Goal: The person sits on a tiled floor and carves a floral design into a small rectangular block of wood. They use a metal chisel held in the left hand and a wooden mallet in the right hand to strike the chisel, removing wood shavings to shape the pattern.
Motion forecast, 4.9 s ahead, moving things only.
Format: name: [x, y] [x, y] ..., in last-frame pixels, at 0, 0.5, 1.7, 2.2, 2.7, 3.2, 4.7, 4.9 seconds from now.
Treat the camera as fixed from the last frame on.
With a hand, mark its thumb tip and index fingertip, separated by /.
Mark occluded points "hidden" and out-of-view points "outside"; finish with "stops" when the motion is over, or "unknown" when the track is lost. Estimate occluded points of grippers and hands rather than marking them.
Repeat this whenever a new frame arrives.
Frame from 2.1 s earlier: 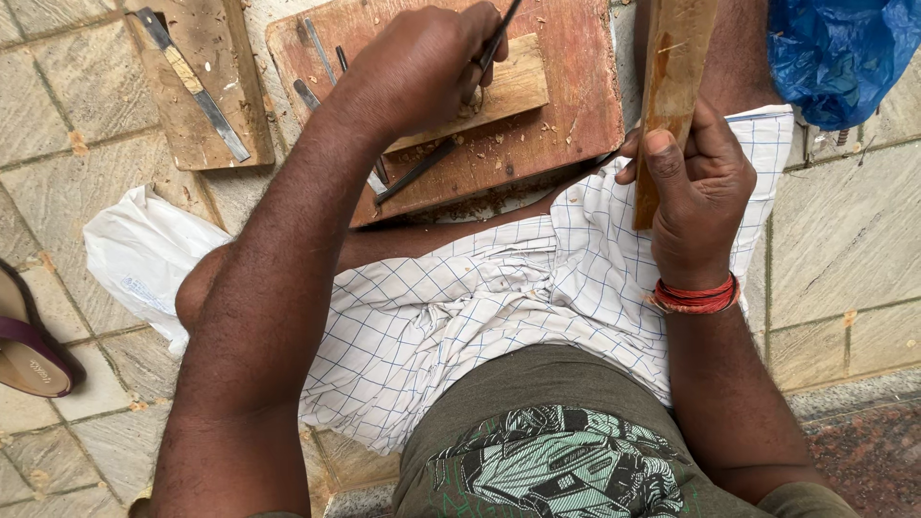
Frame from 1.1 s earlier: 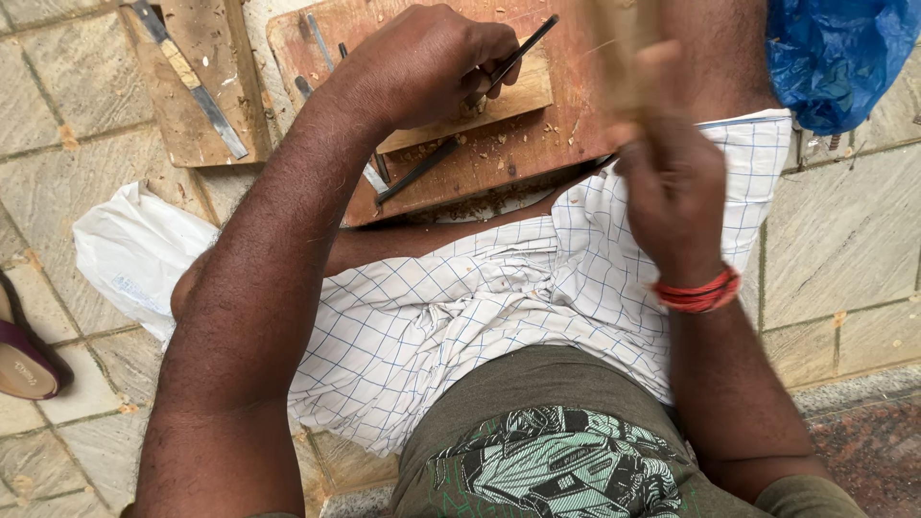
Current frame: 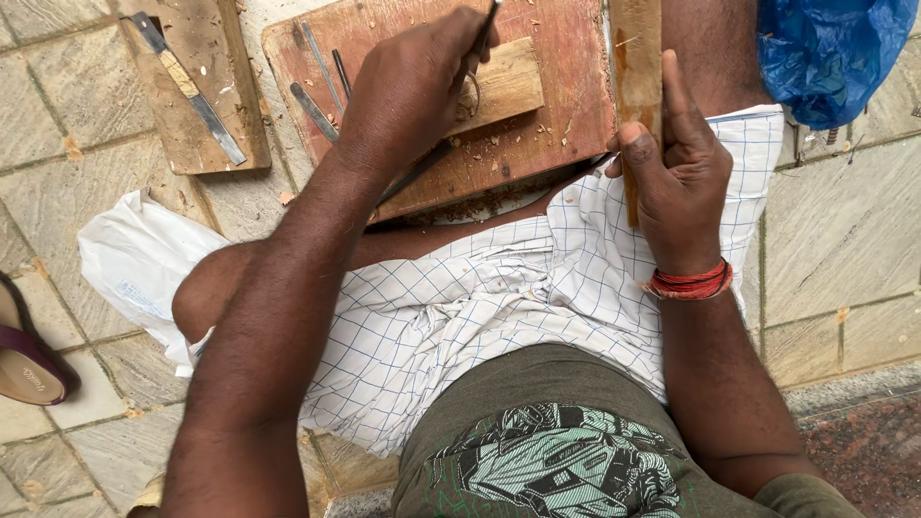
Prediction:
flat wooden mallet stick: [638, 72] [639, 76] [635, 79] [607, 74] [612, 67] [653, 70] [655, 68] [638, 70]
slim dark metal chisel: [479, 43] [490, 61] [490, 63] [495, 86] [507, 87] [496, 72] [400, 64] [391, 112]
left hand: [476, 57]/[485, 36] [475, 84]/[483, 71] [472, 84]/[484, 68] [458, 98]/[488, 79] [470, 91]/[497, 79] [469, 92]/[490, 72] [414, 67]/[417, 63] [415, 98]/[412, 99]
right hand: [624, 129]/[667, 66] [627, 131]/[672, 68] [627, 141]/[672, 78] [599, 155]/[647, 96] [608, 141]/[646, 87] [631, 139]/[693, 81] [635, 132]/[687, 75] [623, 134]/[667, 74]

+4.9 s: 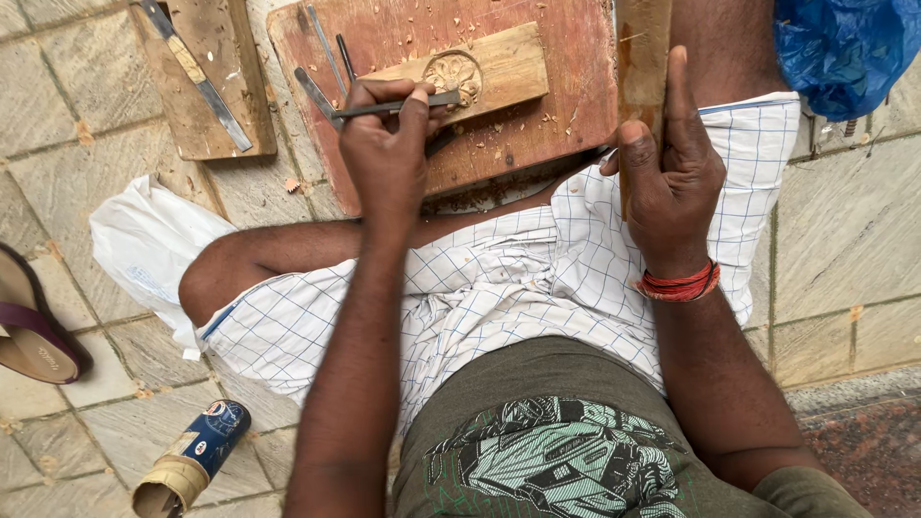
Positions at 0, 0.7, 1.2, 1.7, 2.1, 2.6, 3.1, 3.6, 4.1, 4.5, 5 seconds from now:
flat wooden mallet stick: [643, 65] [485, 56] [304, 142] [353, 151] [345, 169] [337, 118] [667, 89] [613, 49] [632, 39] [638, 43] [710, 84]
slim dark metal chisel: [396, 107] [409, 115] hidden hidden hidden [429, 146] [414, 136] [600, 161] [534, 115] [528, 120] [532, 132]
left hand: [420, 93]/[417, 93] [430, 104]/[430, 106] [435, 112]/[423, 106] [434, 118]/[431, 94] [439, 113]/[429, 88] [452, 121]/[448, 107] [441, 127]/[431, 129] [603, 182]/[616, 125] [573, 137]/[571, 119] [574, 133]/[576, 118] [564, 149]/[567, 151]
right hand: [627, 129]/[672, 69] [543, 140]/[561, 45] [429, 119]/[373, 78] [450, 135]/[391, 90] [450, 154]/[390, 108] [500, 120]/[468, 67] [643, 117]/[671, 62] [601, 122]/[628, 56] [614, 100]/[646, 37] [614, 99]/[660, 39] [623, 175]/[652, 146]

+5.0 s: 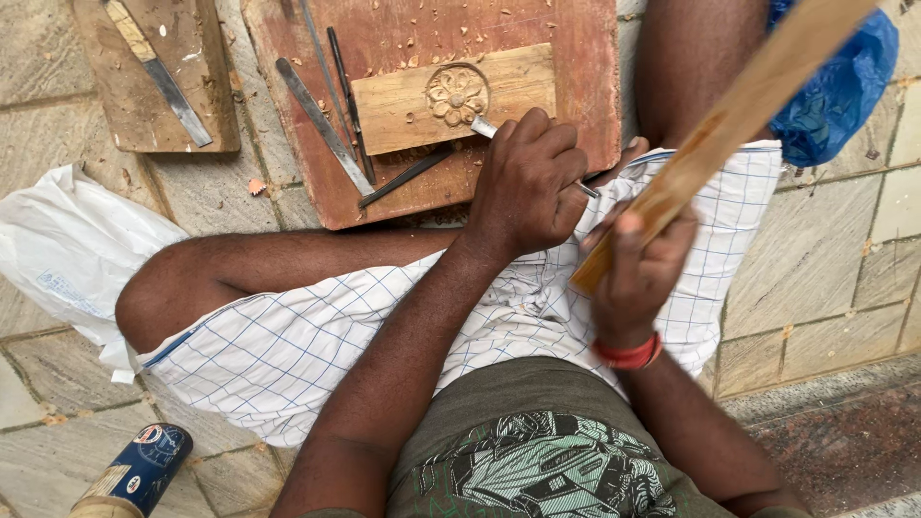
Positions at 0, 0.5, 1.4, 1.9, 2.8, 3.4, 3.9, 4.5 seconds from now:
flat wooden mallet stick: [719, 137] [704, 165] [738, 140] [667, 137] [623, 293] [573, 248] [591, 276] [590, 290]
slim dark metal chisel: [535, 158] [535, 156] [536, 159] [531, 157] [508, 163] [520, 162] stops
left hand: [568, 179]/[569, 180] [565, 178]/[558, 182] [569, 179]/[563, 182] [563, 188]/[556, 189] [549, 213]/[543, 212] [542, 206]/[538, 200] [547, 199]/[542, 197] [542, 198]/[545, 194]
right hand: [631, 213]/[654, 185] [607, 252]/[610, 232] [615, 249]/[631, 219] [580, 250]/[590, 226] [655, 195]/[680, 181] [611, 166]/[606, 150] [599, 182]/[609, 159] [594, 176]/[600, 159]

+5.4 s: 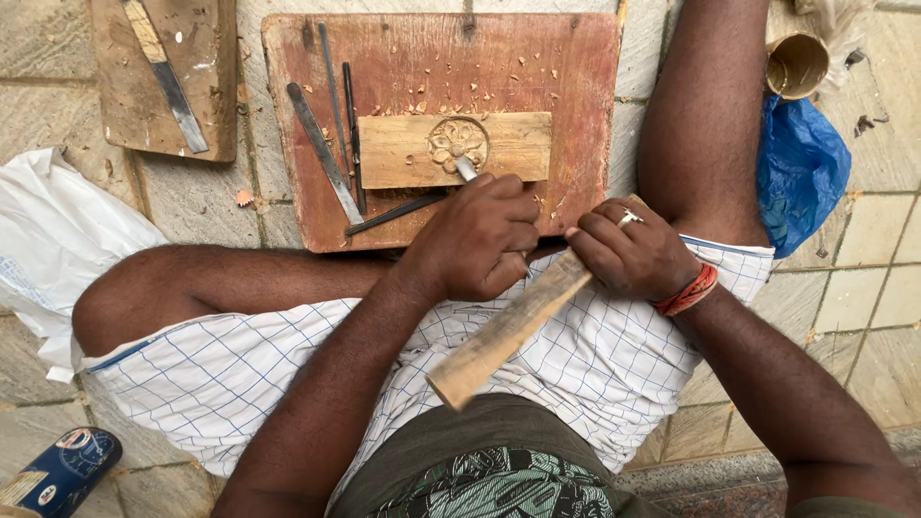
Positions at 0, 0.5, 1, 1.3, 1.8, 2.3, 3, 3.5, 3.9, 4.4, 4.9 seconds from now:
flat wooden mallet stick: [521, 317] [547, 343] [524, 343] [543, 368] [546, 360] [702, 393] [672, 220] [740, 267] [737, 319] [700, 271] [664, 231]
slim dark metal chisel: [494, 216] [510, 222] [504, 221] [504, 221] [505, 220] [520, 215] stops
left hand: [513, 258]/[509, 257] [529, 267]/[530, 258] [525, 268]/[529, 256] [524, 266]/[533, 257] [525, 270]/[530, 257] [545, 246]/[540, 243] [557, 242]/[547, 240] [583, 270]/[566, 248] [552, 241]/[550, 250] [552, 243]/[548, 248] [550, 251]/[540, 252]
right hand: [576, 247]/[578, 230] [573, 254]/[577, 234] [571, 264]/[580, 239] [564, 269]/[577, 256] [568, 261]/[586, 244] [603, 287]/[602, 259] [564, 307]/[549, 284] [617, 316]/[603, 275] [594, 341]/[583, 298] [561, 322]/[557, 292] [560, 304]/[542, 294]

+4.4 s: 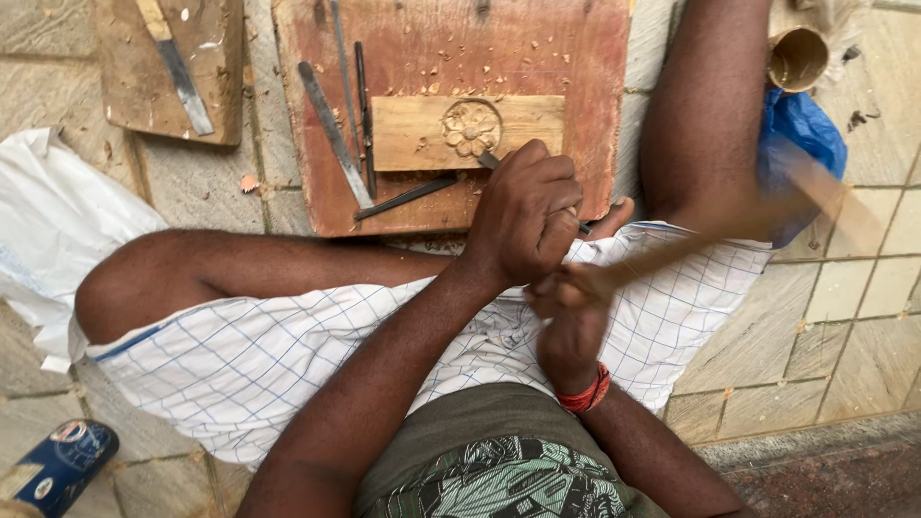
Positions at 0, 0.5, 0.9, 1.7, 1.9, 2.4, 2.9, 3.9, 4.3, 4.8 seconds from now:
flat wooden mallet stick: [705, 237] [670, 200] [710, 213] [684, 280] [616, 215] [679, 281] [680, 322] [615, 226] [606, 222] [658, 206]
slim dark metal chisel: [532, 193] [531, 194] [516, 188] [514, 200] [512, 200] [510, 198] [512, 199] [509, 201] [510, 197] [420, 136]
left hand: [564, 211]/[559, 218] [560, 222]/[549, 224] [554, 222]/[550, 227] [537, 236]/[544, 234] [540, 234]/[542, 233] [530, 235]/[535, 233] [538, 220]/[549, 230] [533, 223]/[531, 229] [530, 226]/[528, 231] [426, 124]/[425, 150]
right hand: [570, 295]/[564, 267] [570, 275]/[550, 268] [600, 282]/[585, 253] [558, 304]/[555, 276] [537, 288]/[543, 264] [557, 294]/[542, 282] [554, 313]/[552, 284] [545, 288]/[541, 262] [537, 286]/[522, 295] [569, 279]/[570, 260]

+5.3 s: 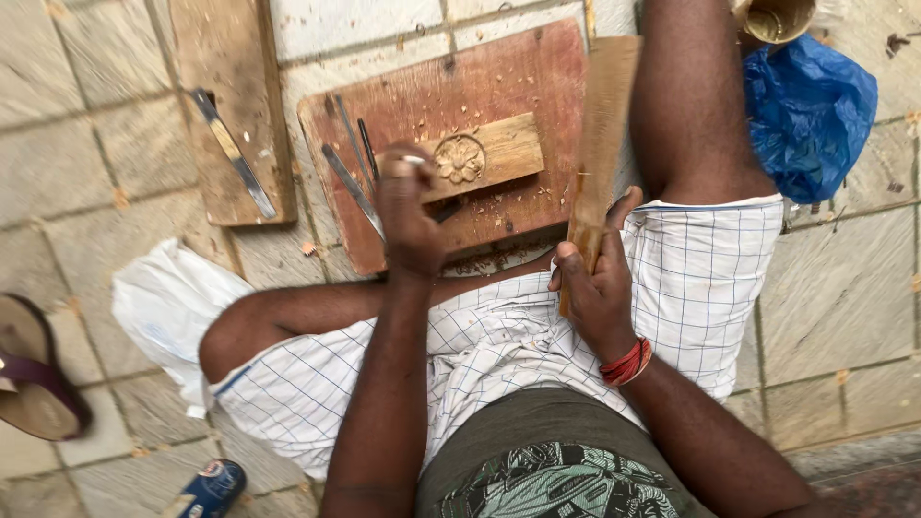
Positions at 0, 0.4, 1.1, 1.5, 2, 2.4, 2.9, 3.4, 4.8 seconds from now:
flat wooden mallet stick: [597, 165] [594, 156] [587, 189] [574, 184] [571, 172] [556, 163] [551, 159] [551, 169] [392, 201]
slim dark metal chisel: [407, 168] [495, 242] [485, 239] [473, 223] stops
wide flat steel chisel: [353, 190] [353, 190] [353, 190] [353, 190] [352, 205] [316, 205] [385, 205] [393, 205] [440, 181]
left hand: [398, 170]/[424, 174] [496, 260]/[504, 220] [502, 264]/[513, 239] [383, 228]/[345, 222] [354, 205]/[303, 193] [317, 194]/[317, 207] [401, 193]/[396, 186] [414, 192]/[411, 178] [430, 185]/[423, 167]
right hand: [569, 251]/[589, 212] [569, 260]/[587, 210] [571, 276]/[600, 218] [567, 274]/[592, 222] [567, 265]/[586, 220] [558, 255]/[576, 211] [566, 231]/[557, 207] [558, 247]/[554, 221] [524, 235]/[491, 184]

